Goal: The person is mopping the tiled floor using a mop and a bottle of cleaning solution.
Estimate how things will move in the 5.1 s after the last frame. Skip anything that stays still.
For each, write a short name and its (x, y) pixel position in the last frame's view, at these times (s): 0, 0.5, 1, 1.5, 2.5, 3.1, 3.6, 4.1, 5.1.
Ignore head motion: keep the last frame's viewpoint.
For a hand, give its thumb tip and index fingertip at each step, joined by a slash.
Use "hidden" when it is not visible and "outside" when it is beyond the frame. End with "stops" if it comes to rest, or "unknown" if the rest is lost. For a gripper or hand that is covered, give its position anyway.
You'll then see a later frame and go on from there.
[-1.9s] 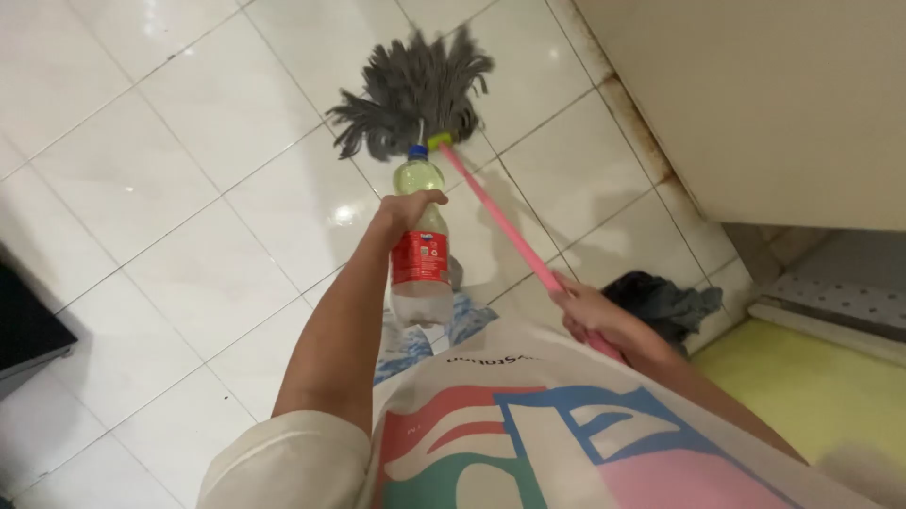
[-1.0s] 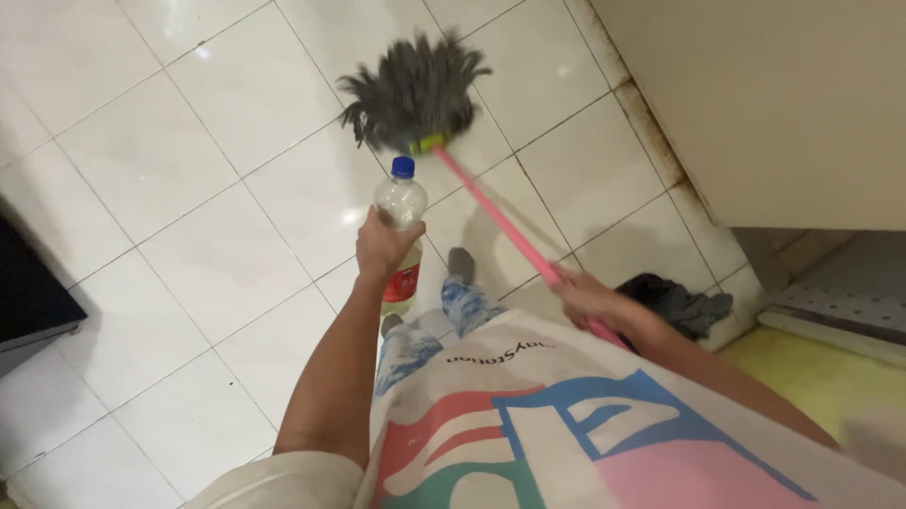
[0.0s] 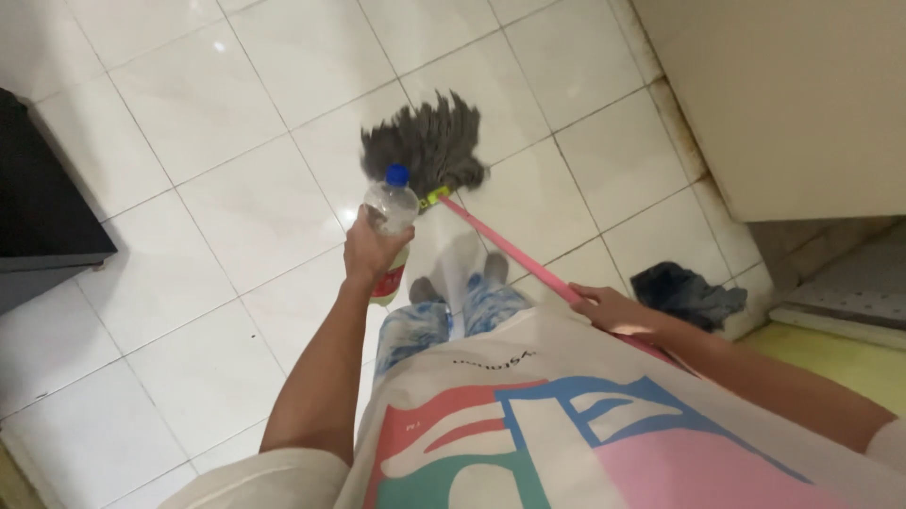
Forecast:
gray string mop with pink handle: (483, 229) (439, 145) (559, 179) (584, 83) outside (592, 32) (595, 17) (576, 131) (594, 120)
plastic bottle with red label and blue cap: (388, 238) (403, 234) (436, 163) (472, 132) (502, 71) (471, 87) (443, 130) (455, 168) (454, 199)
left hand: (413, 231)/(382, 211) (427, 229)/(396, 213) (458, 163)/(433, 139) (496, 134)/(469, 111) (531, 71)/(505, 41) (498, 92)/(479, 53) (474, 130)/(450, 98) (495, 151)/(464, 128) (494, 189)/(465, 159)
right hand: (571, 303)/(570, 283) (476, 192)/(471, 182) (601, 268)/(602, 260) (582, 126)/(587, 116) (643, 8)/outside (653, 63)/(631, 112) (654, 17)/(631, 58) (653, 162)/(627, 199) (661, 125)/(632, 154)

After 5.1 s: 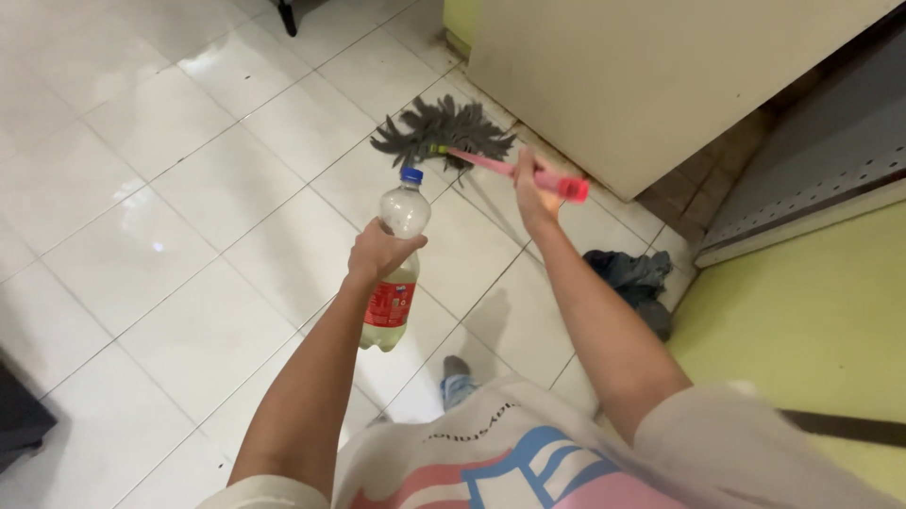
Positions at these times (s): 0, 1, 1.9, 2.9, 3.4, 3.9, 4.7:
gray string mop with pink handle: (477, 160) (473, 195) (466, 233) (462, 259) (436, 241) (427, 222) (464, 289)
plastic bottle with red label and blue cap: (395, 264) (391, 274) (383, 295) (374, 293) (365, 302) (369, 339) (400, 411)
left hand: (423, 242)/(392, 229) (417, 255)/(388, 245) (409, 272)/(379, 262) (401, 272)/(370, 257) (391, 279)/(362, 267) (396, 313)/(361, 302) (421, 378)/(377, 372)
right hand: (526, 145)/(518, 174) (530, 224)/(523, 243) (536, 243)/(532, 277) (544, 282)/(541, 314) (488, 284)/(486, 314) (477, 242)/(470, 269) (547, 271)/(547, 304)

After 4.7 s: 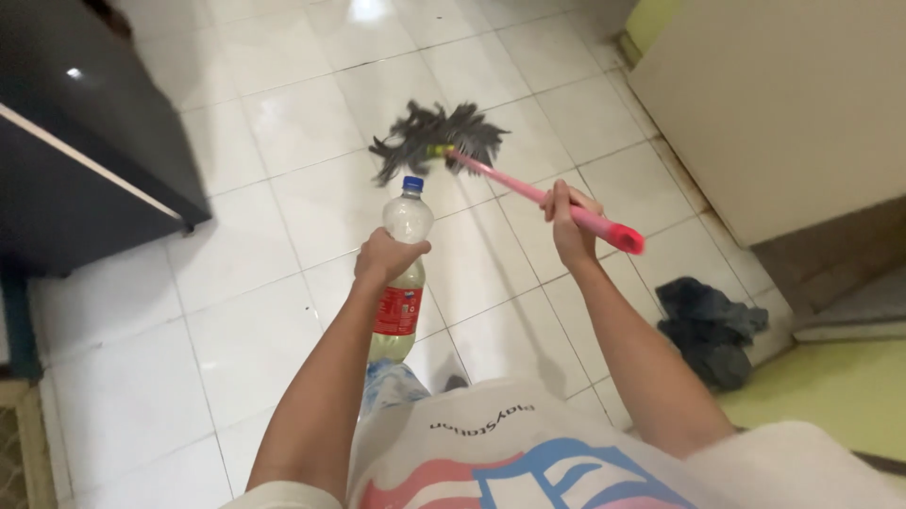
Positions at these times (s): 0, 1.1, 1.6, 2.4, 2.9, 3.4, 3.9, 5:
gray string mop with pink handle: (488, 171) (537, 222) (535, 167) (523, 119) (505, 112) (514, 41) (529, 51) (506, 97)
plastic bottle with red label and blue cap: (401, 274) (381, 264) (385, 238) (416, 196) (420, 148) (428, 128) (436, 128) (414, 175)
left hand: (427, 249)/(395, 240) (410, 245)/(383, 229) (415, 222)/(391, 209) (446, 180)/(425, 177) (459, 127)/(440, 141) (468, 112)/(453, 124) (470, 111)/(454, 118) (444, 162)/(421, 160)
right hand: (563, 178)/(554, 212) (603, 253)/(589, 279) (579, 195)/(563, 217) (559, 133)/(547, 159) (551, 145)/(534, 177) (538, 71)/(524, 94) (541, 96)/(528, 114) (548, 124)/(531, 151)

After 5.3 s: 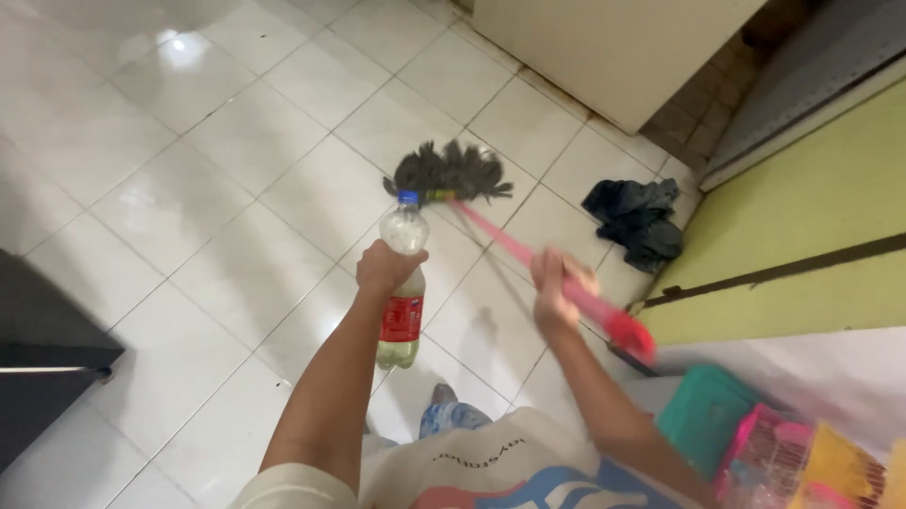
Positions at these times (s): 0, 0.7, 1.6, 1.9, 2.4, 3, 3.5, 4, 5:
gray string mop with pink handle: (488, 228) (485, 214) (497, 183) (513, 199) (505, 210) (534, 241) (511, 209) (474, 139) (456, 32)
plastic bottle with red label and blue cap: (402, 284) (399, 287) (421, 262) (424, 285) (432, 299) (426, 289) (407, 276) (388, 261) (391, 191)
left hand: (426, 257)/(394, 258) (424, 261)/(393, 255) (452, 242)/(419, 230) (455, 264)/(424, 257) (460, 275)/(422, 270) (452, 266)/(417, 259) (437, 255)/(409, 247) (416, 236)/(382, 230) (418, 164)/(383, 163)
right hand: (552, 250)/(552, 285) (545, 218)/(540, 249) (529, 176)/(516, 201) (539, 193)/(536, 222) (531, 204)/(530, 236) (576, 236)/(568, 271) (554, 199)/(553, 232) (505, 136)/(496, 160) (450, 23)/(459, 48)

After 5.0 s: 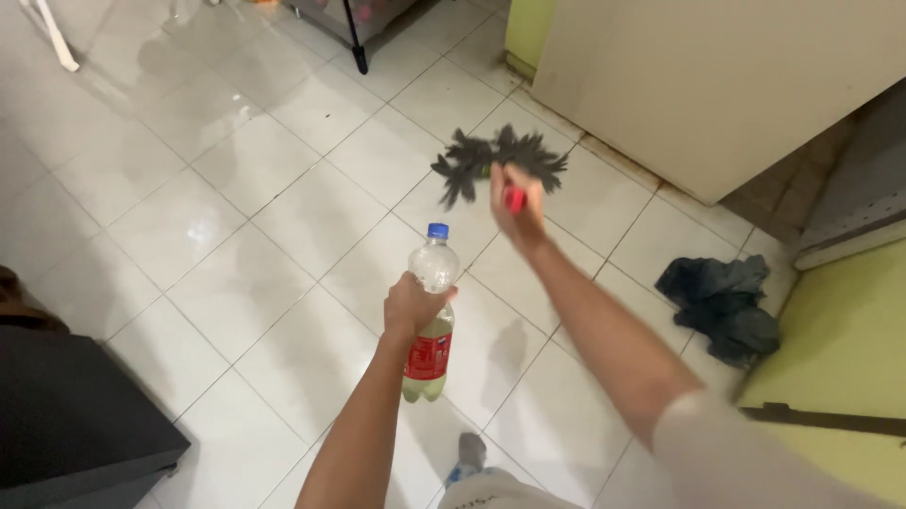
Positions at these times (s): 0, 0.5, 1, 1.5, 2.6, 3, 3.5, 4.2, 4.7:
gray string mop with pink handle: (498, 173) (546, 229) (597, 181) (615, 226) (605, 307) (611, 324) (612, 485) outside outside
plastic bottle with red label and blue cap: (429, 317) (429, 284) (442, 280) (510, 271) (482, 347) (461, 400) (471, 464) (484, 504) (473, 490)
left hand: (457, 293)/(422, 285) (458, 265)/(427, 256) (476, 265)/(450, 251) (542, 259)/(514, 244) (528, 343)/(498, 318) (505, 398)/(475, 370) (514, 461)/(485, 420) (526, 498)/(496, 467) (515, 486)/(480, 448)
right hand: (492, 166)/(501, 187) (590, 271)/(584, 286) (606, 174)/(598, 190) (630, 257)/(618, 271) (647, 363)/(614, 384) (625, 355)/(611, 377) outside outside outside

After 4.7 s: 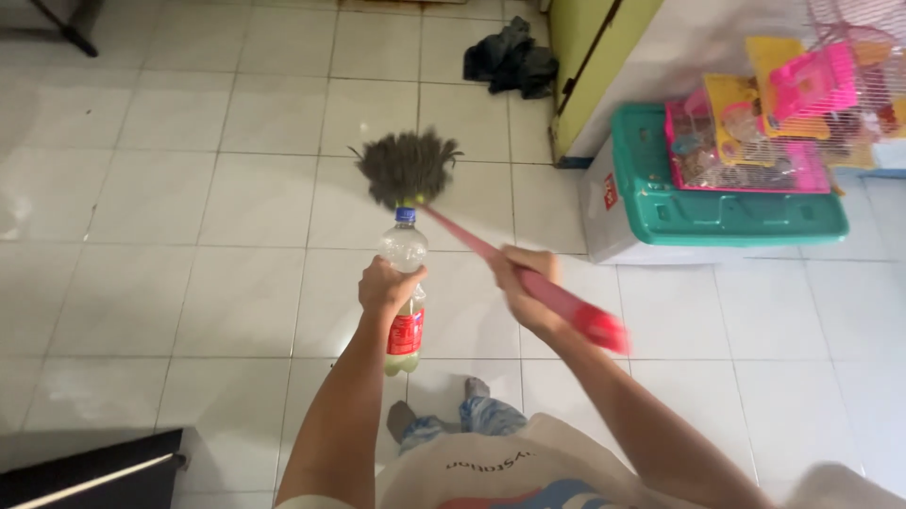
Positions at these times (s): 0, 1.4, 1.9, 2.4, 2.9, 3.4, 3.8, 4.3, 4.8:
gray string mop with pink handle: (460, 233) (406, 108) (410, 40) (427, 53) (430, 55) (465, 167) (504, 145) (605, 244) (573, 213)
plastic bottle with red label and blue cap: (403, 296) (374, 250) (366, 160) (372, 161) (367, 183) (389, 226) (407, 281) (488, 302) (506, 315)
left hand: (426, 270)/(392, 269) (390, 222)/(366, 230) (380, 130)/(358, 143) (386, 132)/(365, 146) (384, 155)/(356, 165) (411, 203)/(383, 204) (431, 251)/(392, 250) (517, 276)/(474, 271) (537, 290)/(496, 282)
right hand: (492, 255)/(498, 278) (429, 129)/(434, 150) (438, 49)/(445, 69) (439, 60)/(448, 81) (466, 69)/(470, 89) (492, 184)/(496, 210) (515, 128)/(520, 149) (659, 223)/(653, 248) (583, 222)/(586, 220)

